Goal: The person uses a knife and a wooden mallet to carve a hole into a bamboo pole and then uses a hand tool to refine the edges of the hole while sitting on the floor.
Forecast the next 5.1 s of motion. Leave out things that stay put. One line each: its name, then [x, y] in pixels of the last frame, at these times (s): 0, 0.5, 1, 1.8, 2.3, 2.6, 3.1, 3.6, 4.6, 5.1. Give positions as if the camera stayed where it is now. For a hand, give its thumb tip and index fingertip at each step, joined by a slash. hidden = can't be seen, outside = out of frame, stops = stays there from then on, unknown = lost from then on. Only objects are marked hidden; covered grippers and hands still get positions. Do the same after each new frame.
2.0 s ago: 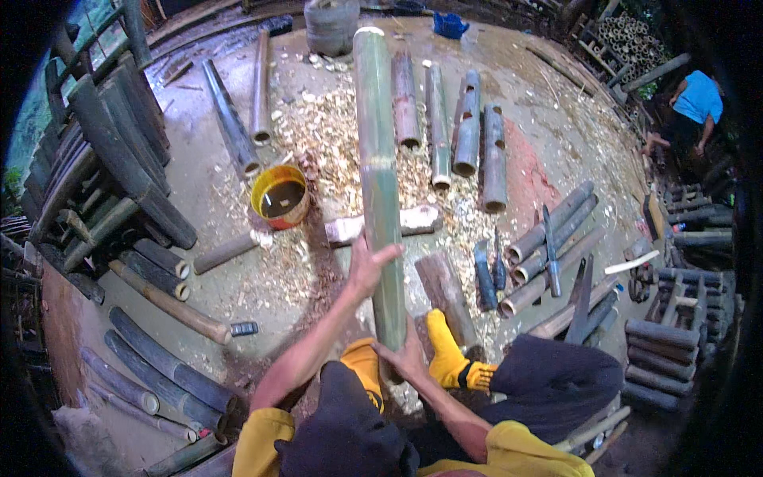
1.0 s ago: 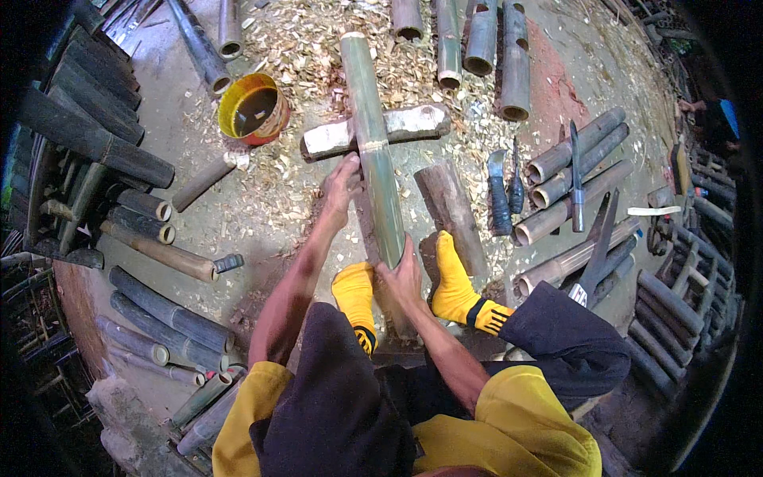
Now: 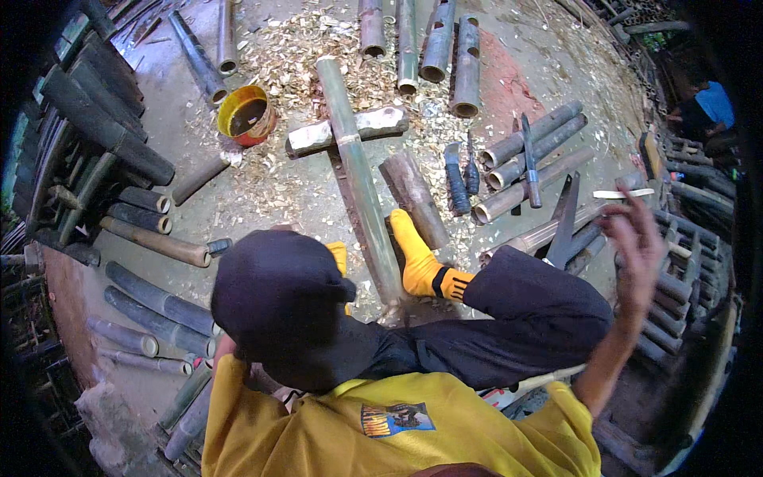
green bamboo pole: [356, 173] [356, 173] [353, 138] [345, 140] [346, 140] [349, 133] stops
long machete knife: [529, 161] [529, 161] [529, 161] [529, 161] [536, 151] [563, 171] [528, 153] [477, 131] [387, 133] [423, 118]
short brown bamboo tube: [199, 179] [199, 179] [199, 179] [199, 179] [199, 179] [199, 179] [213, 165] [189, 164] [339, 161] [331, 169]
left hand: [290, 237]/[288, 231] [214, 185]/[215, 166] [312, 156]/[314, 125] [356, 191]/[334, 181] [351, 182]/[330, 178] [249, 192]/[232, 187] [198, 183]/[190, 172] [168, 162]/[160, 160] [353, 177]/[328, 160] [354, 166]/[327, 148]
right hand: [612, 217]/[615, 187] [394, 206]/[406, 188] [356, 201]/[377, 181] [499, 181]/[515, 167] [528, 187]/[541, 181] [530, 188]/[541, 186] [504, 235]/[509, 229] [459, 190]/[468, 184] [370, 183]/[377, 173] [414, 149]/[428, 134]

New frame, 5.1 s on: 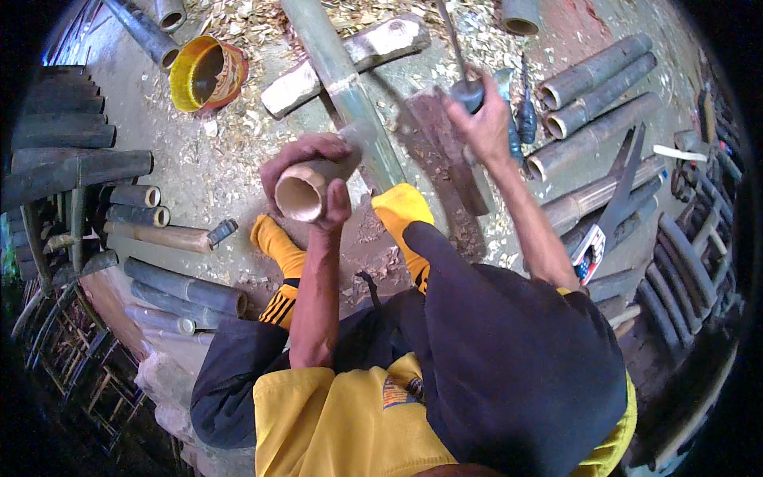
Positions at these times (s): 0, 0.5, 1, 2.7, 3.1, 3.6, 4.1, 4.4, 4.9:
long machete knife: [457, 50] [472, 87] [421, 99] [250, 146] [286, 129] [302, 134] [303, 136] stops
wooden log mallet: [451, 155] [451, 155] [451, 155] [440, 138] [437, 134] [420, 125] [419, 130] [410, 87] [327, 46]
short brown bamboo tube: [317, 176] [333, 175] [338, 186] [162, 153] stops
left hand: [349, 188]/[302, 150] [354, 189]/[309, 153] [356, 184]/[311, 153] [240, 189]/[245, 201] [266, 172]/[263, 183] [272, 162]/[265, 164] [269, 158]/[261, 161] [275, 157]/[267, 158] [278, 164]/[263, 167]
right hand: [446, 99]/[465, 72] [516, 118]/[517, 109] [484, 99]/[481, 83] [434, 174]/[469, 139] [435, 170]/[463, 141] [427, 163]/[449, 87] [428, 169]/[444, 93] [432, 136]/[451, 39] [367, 109]/outside

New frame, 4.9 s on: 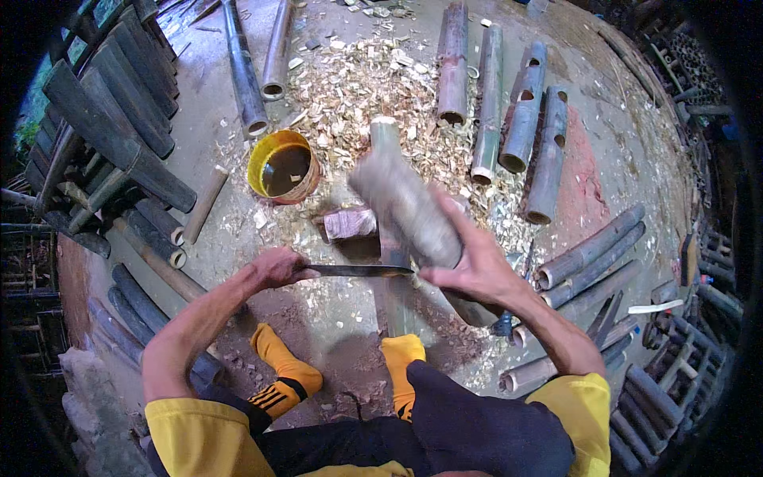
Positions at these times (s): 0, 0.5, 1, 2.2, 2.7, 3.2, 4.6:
long machete knife: [346, 271] [334, 271] [340, 291] [347, 308] [347, 308] [345, 309] [346, 294]
wooden log mallet: [420, 224] [407, 253] [452, 283] [445, 314] [445, 314] [442, 312] [404, 346]
left hand: [314, 278]/[298, 273] [317, 280]/[301, 272] [302, 318]/[298, 299] [295, 309]/[293, 302] [294, 310]/[293, 302] [293, 310]/[292, 301] [298, 293]/[299, 285]
right hand: [426, 278]/[444, 186] [411, 308]/[430, 239] [447, 314]/[472, 276] [439, 349]/[463, 317] [441, 348]/[465, 313] [442, 347]/[466, 311] [444, 327]/[430, 307]

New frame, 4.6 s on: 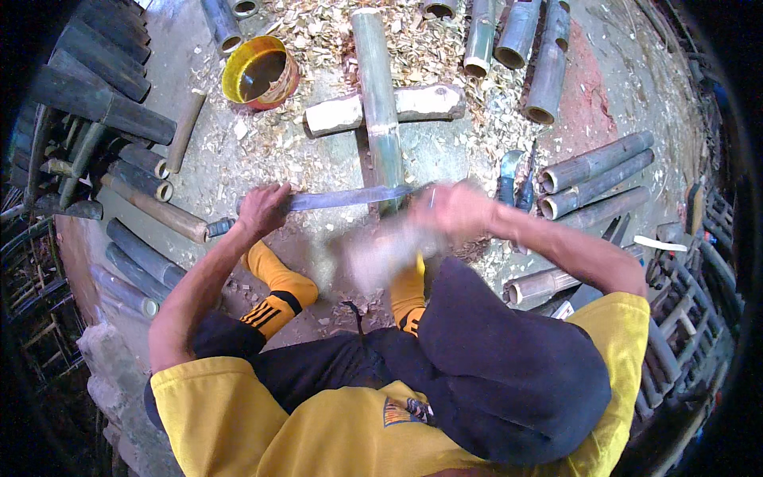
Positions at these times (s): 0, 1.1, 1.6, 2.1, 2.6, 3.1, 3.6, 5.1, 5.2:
long machete knife: [334, 198] [323, 174] [329, 168] [327, 165] [336, 165] [323, 168] [356, 222] [337, 192] [318, 179]
wooden log mallet: [393, 244] [450, 198] [441, 190] [406, 140] [400, 125] [397, 146] [478, 201] [401, 207] [405, 195]
left hand: [283, 203]/[283, 194] [270, 198]/[269, 181] [277, 184]/[273, 173] [280, 183]/[276, 172] [280, 191]/[277, 181] [282, 195]/[280, 184] [300, 224]/[306, 208] [285, 200]/[284, 192] [284, 199]/[280, 190]
right hand: [438, 225]/[421, 203] [443, 233]/[480, 174] [437, 221]/[463, 161] [424, 178]/[411, 108] [405, 159]/[398, 85] [412, 188]/[411, 118] [468, 224]/[500, 179] [438, 234]/[421, 186] [434, 233]/[434, 173]

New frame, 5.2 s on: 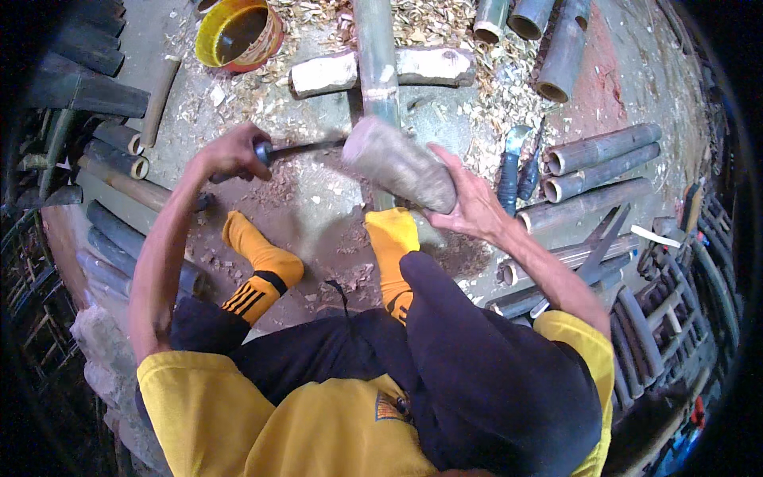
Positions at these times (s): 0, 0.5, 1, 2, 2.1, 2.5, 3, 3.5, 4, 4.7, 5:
long machete knife: [304, 148] [315, 136] [317, 136] [323, 207] [328, 200] [326, 174] [321, 169] [325, 163] [325, 163] [593, 158] [596, 187]
wooden log mallet: [403, 169] [465, 157] [439, 136] [442, 110] [462, 118] [458, 166] [418, 186] [388, 192] [386, 233] [474, 205] [474, 205]
left hand: [265, 170]/[261, 161] [264, 162]/[260, 150] [260, 156]/[254, 147] [262, 181]/[262, 172] [268, 185]/[267, 178] [269, 172]/[268, 163] [262, 166]/[263, 157] [261, 162]/[262, 152] [265, 163]/[264, 153] [439, 196]/[425, 143] [324, 151]/[318, 136]
right hand: [433, 213]/[437, 147] [458, 194]/[496, 132] [441, 189]/[463, 117] [447, 156]/[459, 77] [461, 159]/[486, 83] [462, 205]/[490, 140] [446, 237]/[444, 185] [431, 209]/[390, 200] [430, 217]/[392, 197] [535, 210]/[551, 202] [570, 223]/[584, 221]

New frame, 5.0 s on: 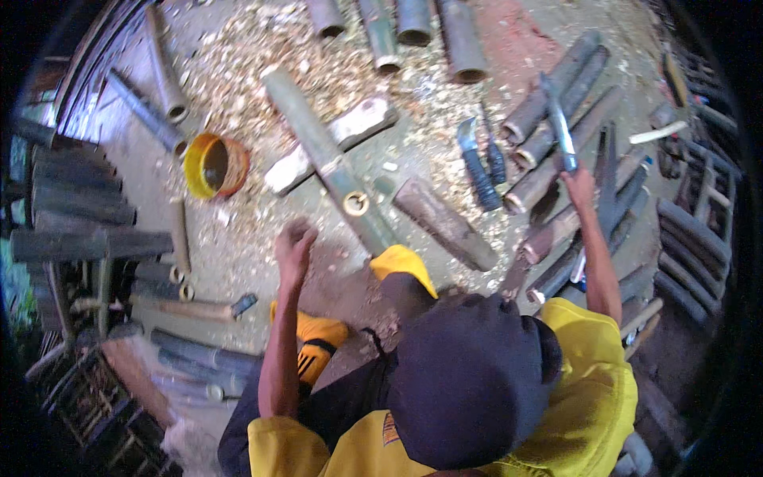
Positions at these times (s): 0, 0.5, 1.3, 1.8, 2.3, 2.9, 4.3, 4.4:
curved carving knife with black wrapped handle: [477, 165] [477, 165] [477, 165] [477, 165] [477, 165] [463, 149] hidden hidden
left hand: [315, 231]/[307, 221] [353, 199]/[351, 201] [347, 223]/[343, 218] [331, 223]/[329, 217] [344, 216]/[339, 207] [334, 182]/[343, 181] [372, 226]/[361, 217] [374, 224]/[361, 216]
right hand: [560, 173]/[572, 162] [394, 186]/[390, 175] outside [385, 223]/[389, 202] [366, 218]/[379, 194] [436, 186]/[446, 164] [211, 159]/[213, 152] [212, 159]/[212, 151]

